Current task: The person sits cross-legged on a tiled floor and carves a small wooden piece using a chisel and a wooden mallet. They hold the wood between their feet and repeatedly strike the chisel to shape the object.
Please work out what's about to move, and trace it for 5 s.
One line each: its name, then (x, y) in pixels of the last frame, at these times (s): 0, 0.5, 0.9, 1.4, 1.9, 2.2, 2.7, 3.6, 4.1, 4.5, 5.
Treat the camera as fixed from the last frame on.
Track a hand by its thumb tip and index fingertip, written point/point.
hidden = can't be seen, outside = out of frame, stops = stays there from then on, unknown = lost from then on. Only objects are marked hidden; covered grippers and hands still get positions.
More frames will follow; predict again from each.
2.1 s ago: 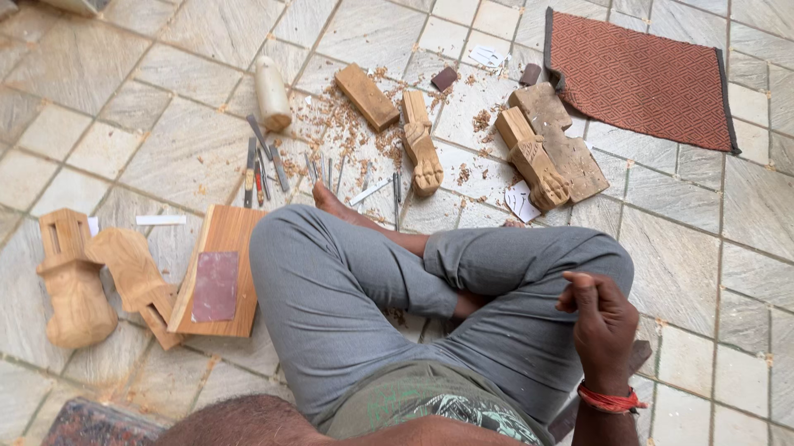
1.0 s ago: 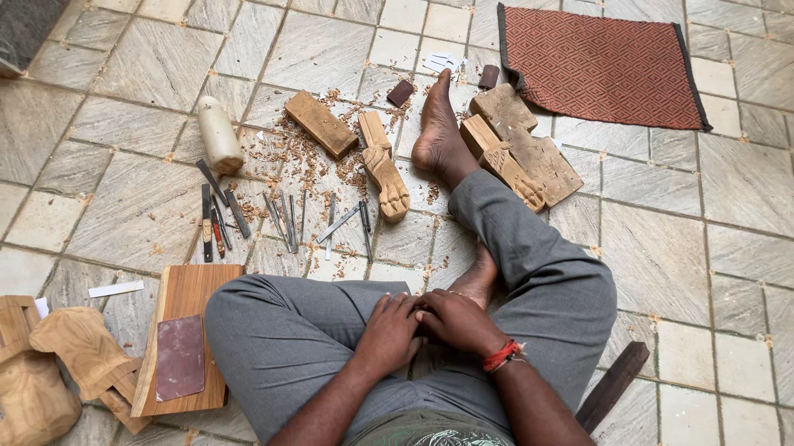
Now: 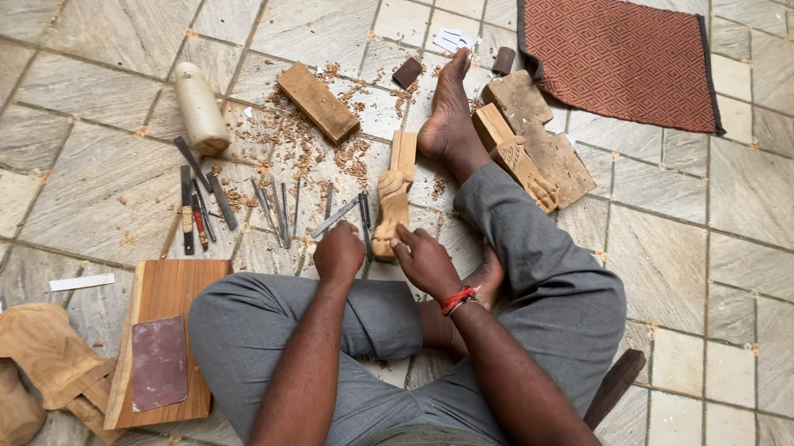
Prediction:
carved wooden paw-shaped leg: (395, 195) (396, 214) (412, 242) stops
flat steel chisel: (328, 206) (328, 206) (328, 206) (328, 206) (356, 202) (373, 175) (450, 211) (445, 214) stops
dark wooden mallet stick: (614, 388) (614, 388) (614, 388) (614, 388) (606, 390) (623, 396) (638, 265) (502, 204) (522, 195) (506, 193) (501, 214)
left hand: (356, 234)/(354, 232) (390, 266)/(368, 230) (376, 280)/(374, 255) (383, 248)/(378, 258) (348, 224)/(338, 224) (365, 192)/(358, 184) (436, 226)/(441, 220) (434, 235)/(439, 230) (435, 234)/(437, 231) (436, 239)/(438, 231) (432, 240)/(432, 236)
right hand: (393, 243)/(399, 225) (431, 261)/(429, 242) (505, 260)/(490, 243) (626, 341)/(655, 340) (570, 412)/(591, 412) (592, 396)/(601, 397) (610, 328)/(631, 307) (494, 252)/(523, 208) (507, 243)/(541, 211) (490, 248)/(530, 201) (494, 265)/(521, 228)

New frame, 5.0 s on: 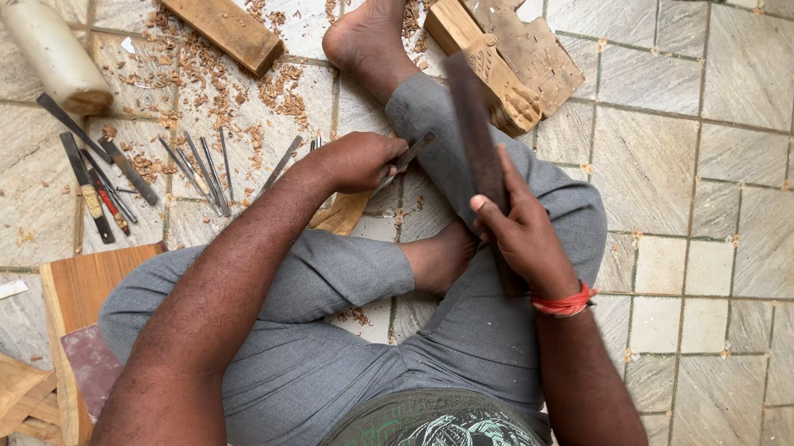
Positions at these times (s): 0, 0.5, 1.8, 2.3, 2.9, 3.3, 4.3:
carved wooden paw-shaped leg: (347, 207) (347, 207) (442, 171) (422, 175) (373, 211) stops
flat steel chisel: (403, 161) (355, 91) (378, 160) (400, 170) (327, 194) stops
dark wooden mallet stick: (484, 167) (516, 165) (580, 164) (548, 158) (525, 153) (525, 157) (240, 176)
left hand: (397, 172)/(397, 167) (346, 118)/(344, 113) (383, 197)/(358, 172) (410, 196)/(387, 172) (336, 185)/(333, 178) (342, 188)/(328, 189) (344, 187)/(338, 190)
right hand: (475, 201)/(505, 147) (512, 188)/(513, 147) (558, 158)/(544, 136) (543, 156)/(531, 130) (534, 163)/(524, 134) (529, 175)/(529, 138) (329, 178)/(275, 131)

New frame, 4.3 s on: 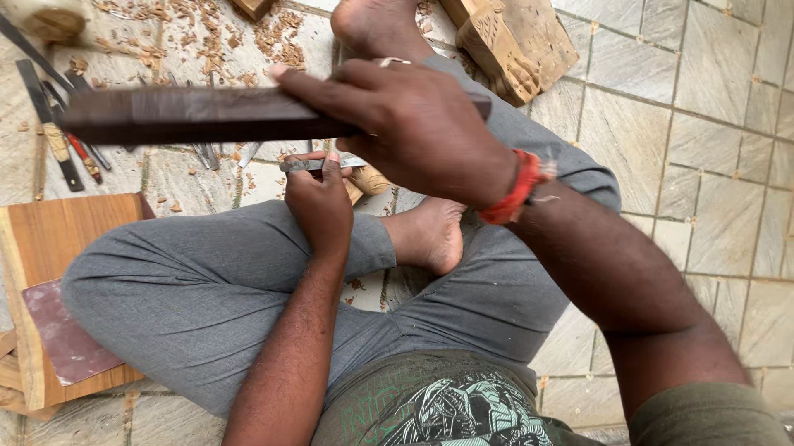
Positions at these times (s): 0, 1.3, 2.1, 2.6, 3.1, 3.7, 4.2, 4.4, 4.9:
flat steel chisel: (323, 164) (333, 168) (354, 160) (345, 154) (346, 153) (350, 154) (359, 174) (352, 176) (332, 182)
dark wooden mallet stick: (267, 114) (345, 131) (386, 124) (351, 112) (349, 105) (382, 114) (407, 138) (393, 147) (373, 114)
left hand: (334, 157)/(326, 160) (342, 160)/(350, 173) (347, 152)/(343, 156) (354, 153)/(352, 150) (356, 151)/(356, 148) (360, 155)/(357, 167) (365, 167)/(358, 176) (341, 160)/(353, 171) (336, 174)/(337, 164)
right hand: (339, 137)/(290, 76) (364, 139)/(299, 119) (382, 129)/(330, 102) (386, 119)/(329, 81) (394, 113)/(329, 73) (394, 124)/(340, 94) (400, 147)/(348, 125) (417, 150)/(369, 115) (420, 168)/(407, 86)

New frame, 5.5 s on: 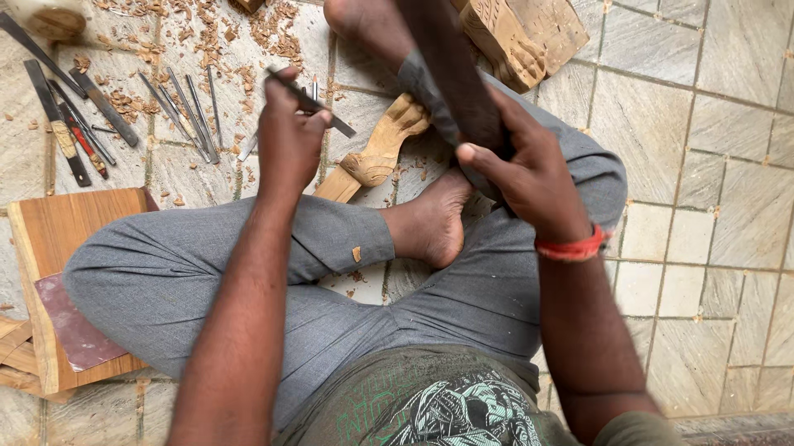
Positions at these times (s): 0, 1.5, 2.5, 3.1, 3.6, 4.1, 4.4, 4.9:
flat steel chisel: (310, 102) (408, 120) (403, 123) (375, 92) (401, 112) stops
dark wooden mallet stick: (457, 84) (467, 122) (454, 113) (481, 115) (486, 112) (452, 113) (449, 113) (481, 115)
left hand: (325, 110)/(294, 76) (389, 131)/(395, 127) (386, 134)/(392, 133) (369, 107)/(371, 106) (386, 127)/(389, 119) (386, 129)/(388, 127) stops
right hand: (459, 151)/(470, 78) (454, 171)/(481, 104) (457, 165)/(485, 98) (466, 161)/(498, 103) (466, 156)/(501, 101) (453, 170)/(481, 102) (454, 169)/(480, 103) (465, 156)/(491, 100)

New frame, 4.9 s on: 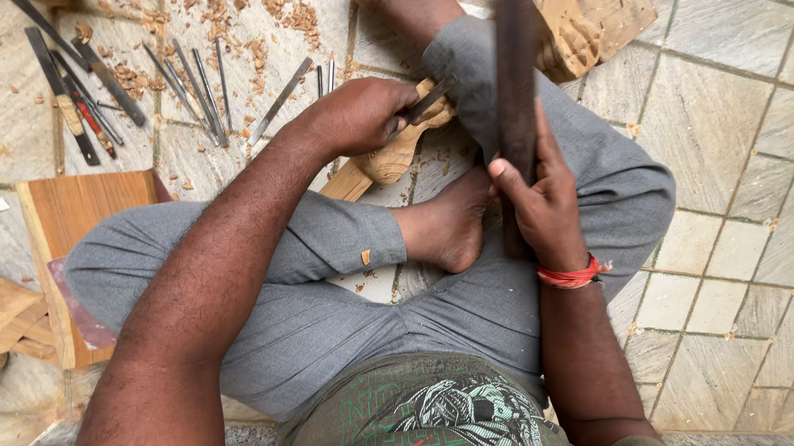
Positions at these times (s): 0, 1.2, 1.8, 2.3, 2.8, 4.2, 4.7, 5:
flat steel chisel: (421, 105) (409, 111) (405, 106) (405, 107) (381, 106) (360, 134) (372, 142) (369, 137)
dark wooden mallet stick: (517, 118) (496, 111) (524, 111) (500, 107) (501, 108) (402, 117) (373, 141) (347, 161)
left hand: (400, 124)/(407, 118) (389, 128)/(393, 122) (399, 119)/(400, 109) (399, 125)/(400, 116) (377, 124)/(377, 120) (354, 139)/(357, 136) (355, 142)/(368, 136) (352, 139)/(371, 130)
right hand: (493, 167)/(532, 99) (483, 178)/(515, 106) (497, 166)/(545, 95) (481, 179)/(514, 100) (487, 178)/(528, 96) (428, 220)/(451, 152) (415, 228)/(422, 176) (413, 231)/(391, 180)

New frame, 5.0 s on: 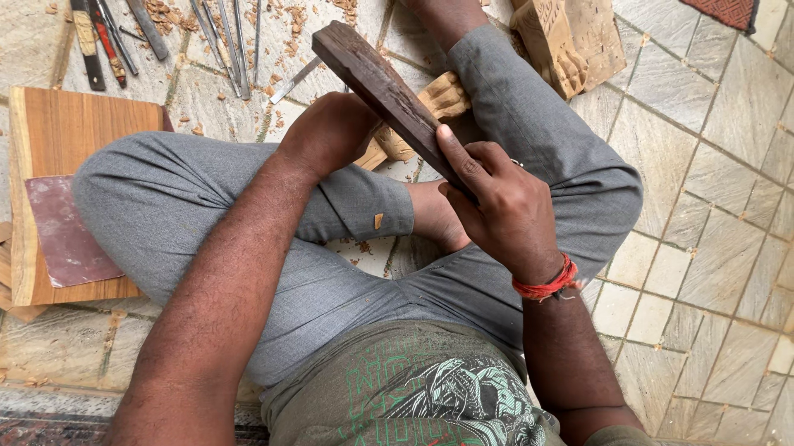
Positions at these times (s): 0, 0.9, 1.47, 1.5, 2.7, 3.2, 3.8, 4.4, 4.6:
flat steel chisel: (395, 113) (390, 101) hidden hidden (377, 94) hidden hidden hidden hidden
dark wooden mallet stick: (399, 111) (430, 92) (392, 101) (391, 101) (403, 90) (399, 90) (399, 89) (413, 94) (401, 96)
left hand: (373, 116)/(392, 110) (377, 113)/(386, 102) (379, 116)/(381, 110) (381, 117)/(381, 111) (383, 104)/(383, 64) (381, 107)/(393, 60) (384, 120)/(386, 96) (393, 119)/(388, 97) (389, 123)/(387, 103)
right hand: (441, 190)/(443, 131) (443, 187)/(470, 118) (433, 185)/(433, 127) (433, 185)/(432, 126) (436, 177)/(448, 111) (436, 178)/(447, 115) (437, 179)/(442, 118) (439, 182)/(457, 123) (438, 184)/(450, 127)

